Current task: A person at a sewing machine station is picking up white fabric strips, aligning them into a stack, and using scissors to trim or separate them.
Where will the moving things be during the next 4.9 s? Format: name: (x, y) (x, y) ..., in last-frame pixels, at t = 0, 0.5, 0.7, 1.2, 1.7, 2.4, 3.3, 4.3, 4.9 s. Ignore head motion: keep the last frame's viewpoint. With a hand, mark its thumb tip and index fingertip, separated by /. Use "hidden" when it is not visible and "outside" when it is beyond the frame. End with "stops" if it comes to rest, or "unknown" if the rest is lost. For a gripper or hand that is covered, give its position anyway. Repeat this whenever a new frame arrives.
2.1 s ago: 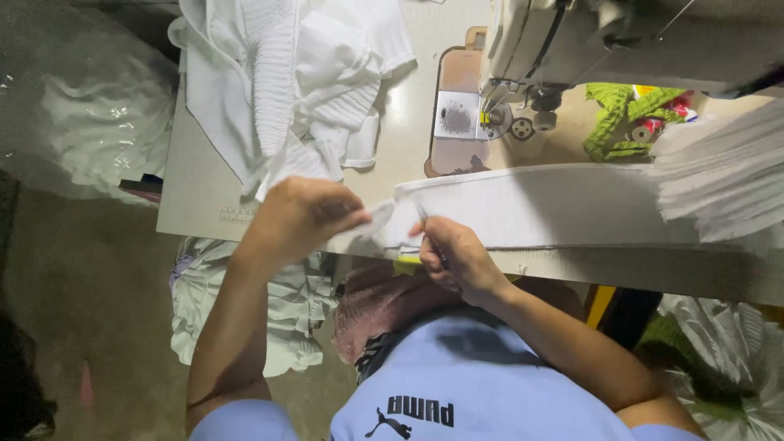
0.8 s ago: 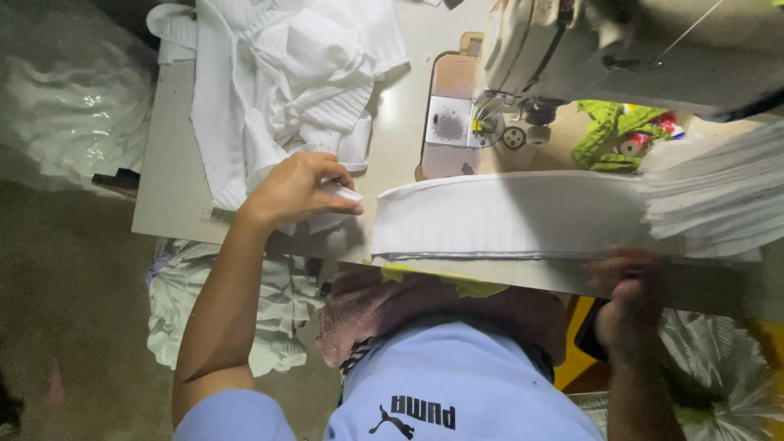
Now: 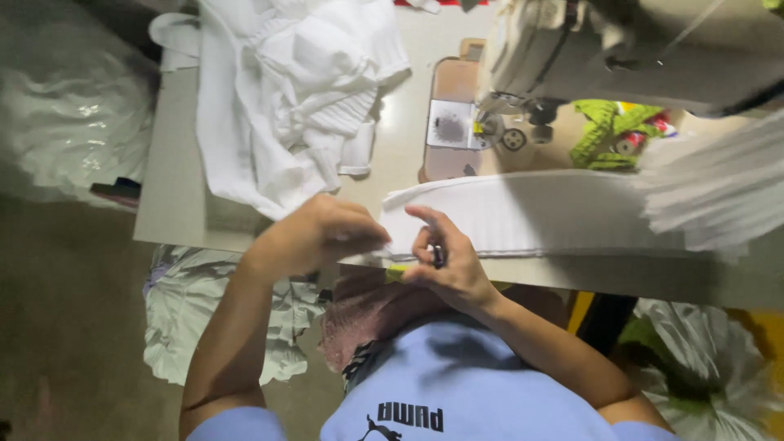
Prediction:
purple-handled thread snips: (437, 255) outside outside (624, 269) (417, 273) (443, 237) hidden (423, 256) (408, 246)
white fabric strip: (239, 159) (541, 269) (569, 247) (544, 223) (533, 221) (533, 221) hidden hidden hidden
white fabric strip: hidden (251, 130) (252, 138) (243, 158) (235, 151) (230, 147) (529, 221) (522, 219) (522, 219)
left hand: (378, 251)/(388, 244) (346, 268)/(330, 265) (353, 242)/(351, 247) (376, 210)/(353, 210) (367, 197)/(362, 195) (378, 232)/(381, 233) (361, 208)/(355, 197) (368, 196)/(368, 193) (370, 213)/(372, 208)
right hand: (404, 262)/(405, 235) (758, 284)/(767, 280) outside (755, 227)/(769, 230) (415, 236)/(389, 265) (423, 236)/(408, 239) (734, 221)/(738, 219) (436, 236)/(408, 245) (408, 220)/(390, 248)

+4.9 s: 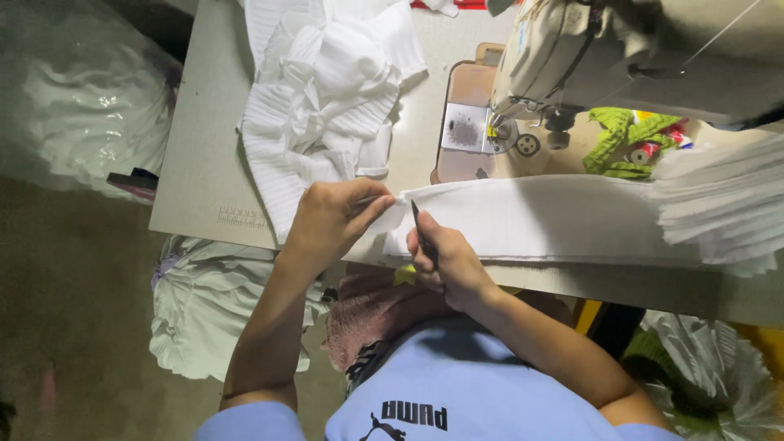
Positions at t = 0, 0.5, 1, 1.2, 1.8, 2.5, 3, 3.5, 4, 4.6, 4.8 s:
purple-handled thread snips: (425, 239) (745, 305) hidden hidden hidden (429, 250) (485, 244) hidden hidden (439, 264) (416, 249)
white fabric strip: (270, 153) (545, 272) (547, 230) (546, 226) (544, 217) (544, 217) (544, 217) (544, 217) hidden hidden hidden
white fabric strip: hidden (328, 119) (302, 107) (302, 108) (299, 110) (291, 122) (312, 163) (556, 268) (541, 225) (537, 219) (537, 219)
left hand: (392, 203)/(393, 199) (388, 269)/(399, 261) (371, 216)/(365, 219) (375, 197)/(368, 199) (389, 212)/(383, 200) (395, 210)/(392, 200) (408, 261)/(421, 242) (371, 267)/(356, 266) (380, 207)/(368, 195) (383, 204)/(380, 200) (378, 201)/(377, 199)
right hand: (426, 213)/(407, 241) (678, 277)/(688, 275) (781, 223)/(780, 233) (746, 212)/(777, 200) outside/(770, 299) (428, 214)/(400, 236) (453, 250)/(454, 247) outside (742, 250)/(761, 250) (446, 225)/(413, 258) (413, 211)/(387, 242)

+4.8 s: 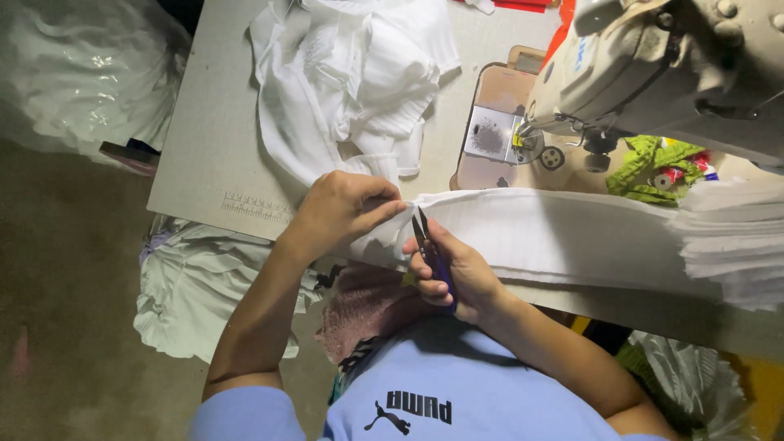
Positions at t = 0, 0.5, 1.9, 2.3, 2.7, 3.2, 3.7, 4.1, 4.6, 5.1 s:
purple-handled thread snips: (434, 257) (423, 244) hidden hidden hidden (659, 306) (429, 210) (424, 206) (394, 228) (424, 202)
white fabric strip: (292, 135) (286, 136) (544, 250) (549, 248) (556, 246) (571, 242) stops
white fabric strip: hidden hidden (344, 92) (365, 103) (364, 92) (367, 94) (337, 111) (324, 116) (314, 128) (309, 129)
left hand: (401, 206)/(400, 204) (394, 207)/(393, 206) (335, 245)/(329, 222) (321, 292)/(322, 289) (373, 213)/(362, 198) (368, 200)/(368, 199) (360, 222)/(359, 219) (352, 223)/(351, 224) (353, 230)/(352, 231) (357, 237)/(352, 230)
right hand: (434, 218)/(403, 247) (425, 210)/(406, 243) (770, 299)/(783, 296) unknown

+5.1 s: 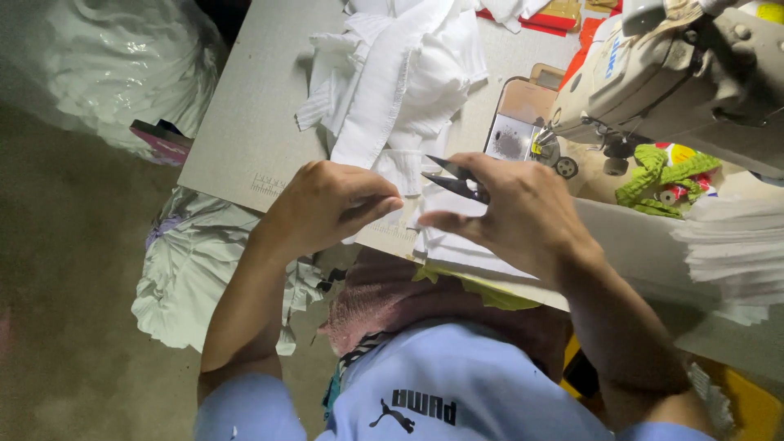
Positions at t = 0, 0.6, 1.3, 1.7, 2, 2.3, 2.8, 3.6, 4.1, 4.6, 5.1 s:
purple-handled thread snips: (463, 181) (490, 222) (460, 226) (475, 223) (524, 263) outside (742, 341) (579, 275) (485, 181) (452, 236) (450, 221)
white fabric strip: (374, 98) (407, 104) (486, 124) (469, 117) (490, 114) (658, 271) (657, 242) (604, 223) stops
white fabric strip: hidden hidden hidden hidden hidden (378, 121) (381, 131) (363, 118) (362, 119) (370, 122) (371, 122)
left hand: (401, 206)/(393, 202) (384, 183)/(390, 184) (443, 208)/(456, 207) (444, 204)/(456, 205) (463, 255)/(484, 228) (350, 234)/(351, 230) (355, 226)/(355, 223) (417, 181)/(422, 169) (426, 180)/(420, 176) (439, 181)/(429, 186) (435, 180)/(427, 187)
right hand: (427, 226)/(446, 174) (472, 223)/(458, 221) (462, 228)/(442, 237) (479, 225)/(455, 238) (491, 267)/(496, 257) outside outside (577, 268)/(575, 251) (498, 166)/(466, 167) (458, 207)/(427, 225) (456, 199)/(436, 220)

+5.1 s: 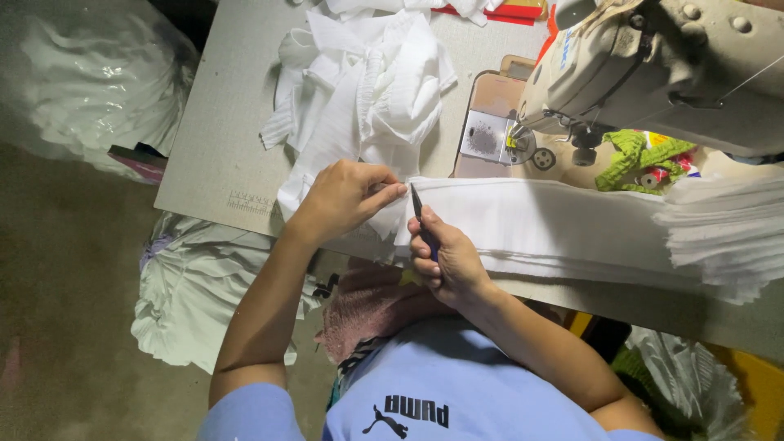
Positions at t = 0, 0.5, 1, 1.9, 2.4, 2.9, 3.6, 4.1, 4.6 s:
purple-handled thread snips: (424, 227) (746, 289) hidden hidden hidden (730, 328) (429, 239) (423, 232) (427, 227)
white fabric strip: (331, 135) (526, 246) (555, 274) (562, 243) (559, 229) (562, 222) stops
white fabric strip: hidden hidden (315, 168) (352, 179) (356, 209) (356, 214) (336, 148) stops
left hand: (402, 188)/(396, 195) (387, 250)/(375, 256) (357, 251)/(346, 258) (340, 223)/(335, 208) (373, 175)/(376, 167) (389, 188)/(375, 175) (388, 180)/(381, 187) stops
right hand: (427, 204)/(409, 227) (678, 262)/(680, 264) (680, 328)/(764, 278) (734, 282)/(758, 259) (782, 245)/outside (778, 343)/(720, 310) (434, 206)/(403, 232) (428, 204)/(399, 229) (433, 202)/(412, 232)

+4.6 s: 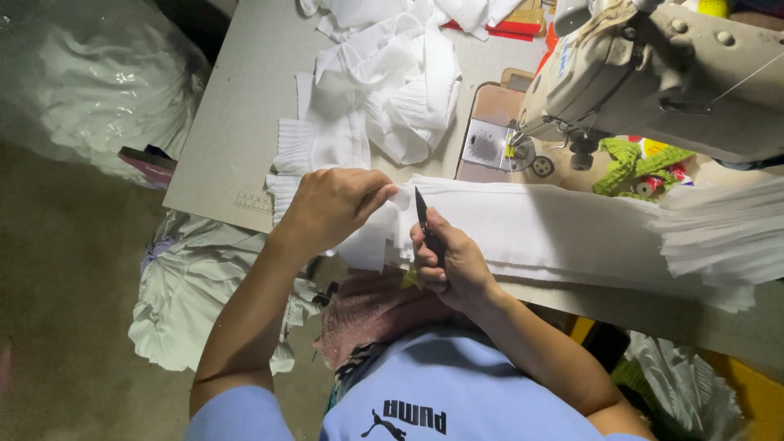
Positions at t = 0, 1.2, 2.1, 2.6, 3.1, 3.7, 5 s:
purple-handled thread snips: (429, 230) (587, 324) outside hidden hidden (439, 258) hidden
white fabric strip: (343, 147) (436, 192) (607, 282) (557, 249) (540, 235) (550, 233) hidden
white fabric strip: hidden hidden (265, 156) (359, 231) (350, 236) (354, 238) (530, 252)
left hand: (390, 187)/(384, 194) (521, 312)/(531, 300) (283, 227)/(298, 204) (373, 205)/(374, 196) (392, 201)/(396, 192) (399, 205)/(395, 201) (361, 222)/(347, 218)
right hand: (435, 205)/(413, 235) (517, 337)/(573, 342) outside (765, 254)/(765, 263) (752, 276)/(780, 268) (449, 227)/(412, 251) (744, 293)/(760, 295)

